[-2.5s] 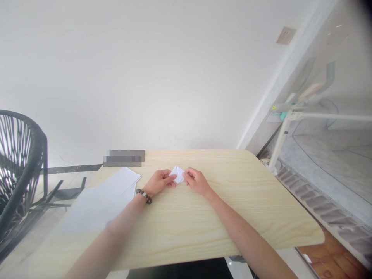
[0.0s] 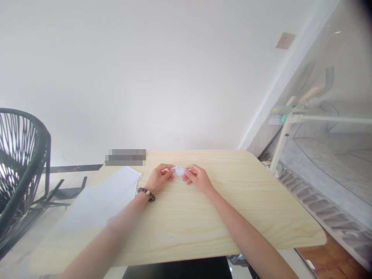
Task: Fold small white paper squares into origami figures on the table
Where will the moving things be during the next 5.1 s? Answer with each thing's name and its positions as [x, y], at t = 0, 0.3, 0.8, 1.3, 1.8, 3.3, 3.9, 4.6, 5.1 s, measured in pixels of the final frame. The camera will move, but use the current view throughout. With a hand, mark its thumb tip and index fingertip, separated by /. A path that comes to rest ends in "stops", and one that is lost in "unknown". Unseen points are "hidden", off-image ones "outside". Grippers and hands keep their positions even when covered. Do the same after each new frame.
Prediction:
left hand: [175, 171]/[175, 168] [176, 172]/[178, 168] [177, 177]/[178, 172] [177, 178]/[179, 174] [178, 178]/[179, 175] [178, 176]/[179, 178] [179, 176]/[179, 175] [180, 176]/[180, 174] [180, 180]/[181, 176]

